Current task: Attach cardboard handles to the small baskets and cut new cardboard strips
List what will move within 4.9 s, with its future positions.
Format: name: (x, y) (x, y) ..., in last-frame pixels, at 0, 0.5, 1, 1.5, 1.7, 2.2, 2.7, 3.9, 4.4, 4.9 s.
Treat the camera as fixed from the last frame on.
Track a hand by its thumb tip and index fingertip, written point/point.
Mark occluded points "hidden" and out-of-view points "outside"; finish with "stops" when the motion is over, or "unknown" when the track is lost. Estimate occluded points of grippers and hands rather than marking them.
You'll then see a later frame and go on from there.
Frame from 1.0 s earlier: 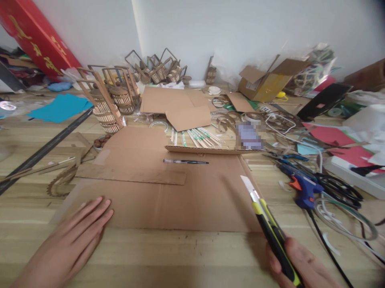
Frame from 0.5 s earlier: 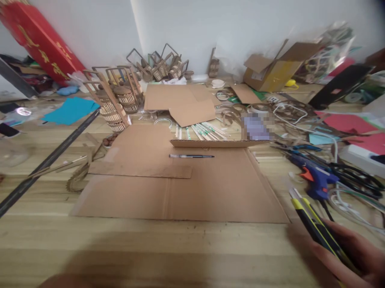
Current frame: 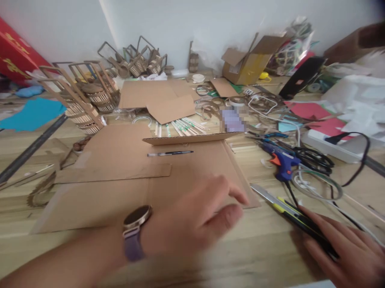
yellow and black utility knife: (296, 218) (297, 214) (297, 222) (292, 223) (292, 222) (291, 227) (291, 225) (286, 219) (285, 223) (277, 219)
left hand: (234, 233)/(240, 224) (241, 225)/(249, 189) (237, 225)/(245, 193) (235, 215)/(243, 192) (236, 214)/(243, 191) (236, 208)/(243, 191) (239, 205)/(245, 189) (201, 197)/(211, 182) unknown
right hand: (307, 235)/(302, 205) (310, 228)/(296, 202) (304, 232)/(285, 208) (291, 230)/(279, 204) (285, 226)/(276, 204) (289, 235)/(279, 211) (288, 234)/(282, 210) (283, 226)/(277, 203) (280, 229)/(274, 207) (273, 225)/(269, 204)

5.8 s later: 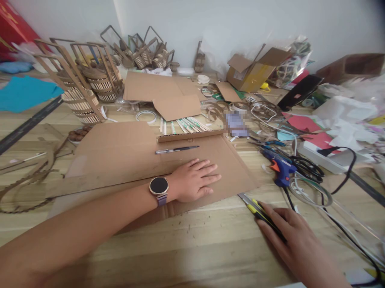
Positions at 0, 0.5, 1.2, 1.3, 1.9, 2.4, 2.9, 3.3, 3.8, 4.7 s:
yellow and black utility knife: (265, 217) (263, 208) (262, 214) (260, 210) (256, 217) (255, 211) (248, 211) (249, 200) (245, 208) (234, 210)
large cardboard sheet with flaps: (169, 174) (169, 173) (170, 173) (170, 173) (171, 172) (172, 171) (171, 171) (175, 167) stops
left hand: (213, 192)/(220, 177) (173, 211)/(185, 188) (170, 208)/(182, 189) (170, 208)/(182, 189) unknown
right hand: (260, 223)/(257, 204) (260, 211)/(257, 197) (257, 215)/(254, 199) (257, 215)/(254, 199) (252, 222)/(247, 203) (250, 214)/(246, 198) (246, 217)/(241, 200) (245, 205)/(240, 190) (242, 210)/(237, 195) (233, 216)/(228, 200)

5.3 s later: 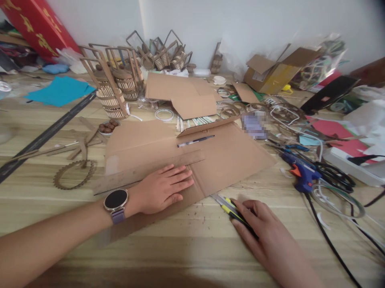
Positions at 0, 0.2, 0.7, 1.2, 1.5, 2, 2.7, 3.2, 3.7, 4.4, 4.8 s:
yellow and black utility knife: (236, 216) (232, 215) (230, 216) (232, 205) (226, 207) (224, 213) (215, 220) (202, 224) (195, 226) (183, 232) (178, 235)
left hand: (183, 197)/(193, 182) (183, 197)/(193, 182) (178, 201)/(189, 182) (158, 201)/(169, 182) unknown
right hand: (236, 219)/(230, 202) (231, 220)/(226, 203) (230, 220)/(226, 203) (231, 209)/(226, 194) (226, 213)/(220, 196) (223, 218)/(217, 198) (214, 226)/(210, 207) (201, 229)/(196, 208) (197, 234)/(192, 213) (182, 240)/(178, 219) (180, 243)/(175, 222)

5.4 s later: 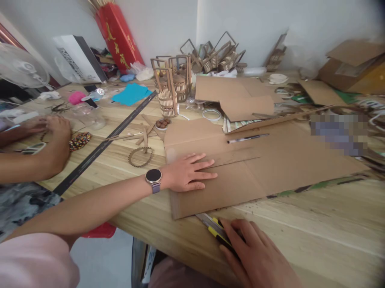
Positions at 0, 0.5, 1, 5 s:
yellow and black utility knife: (221, 234) (213, 240) (202, 236) (278, 232)
right hand: (228, 245)/(220, 223) (220, 244)/(213, 226) (207, 241)/(200, 224) unknown

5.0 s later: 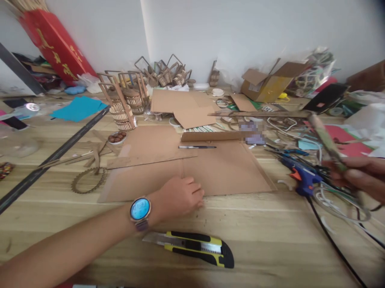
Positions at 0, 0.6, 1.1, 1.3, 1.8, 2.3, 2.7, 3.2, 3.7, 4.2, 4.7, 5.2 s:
thin bent cardboard strip: hidden (198, 99) (197, 93) (190, 76) (181, 87) (200, 109) (197, 113) (187, 112) (190, 113) (191, 108) (186, 105) (190, 110)
left hand: (204, 209)/(197, 199) (214, 209)/(216, 203) (206, 194)/(207, 195) (200, 187)/(202, 184) (189, 176)/(192, 172) (203, 171)/(198, 177) (202, 177)/(199, 179) (200, 180)/(198, 178) (202, 182)/(197, 179) (201, 185)/(196, 182) (200, 186)/(196, 183) (200, 187)/(199, 183)

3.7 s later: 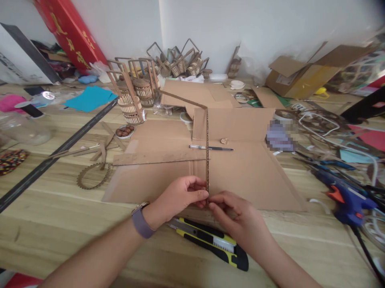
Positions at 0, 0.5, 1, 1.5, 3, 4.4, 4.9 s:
thin bent cardboard strip: (207, 110) (209, 104) (203, 100) (207, 106) (197, 98) (240, 99) (238, 105)
left hand: (216, 195)/(208, 188) (215, 198)/(208, 191) (212, 198)/(207, 192) (212, 198)/(211, 192) (215, 202)/(208, 195) (208, 207)/(207, 217) (208, 204)/(210, 214)
right hand: (212, 203)/(205, 208) (211, 205)/(208, 212) (211, 206)/(211, 214) (212, 206)/(215, 217) (212, 203)/(216, 216) (215, 204)/(218, 216) (218, 203)/(219, 215)

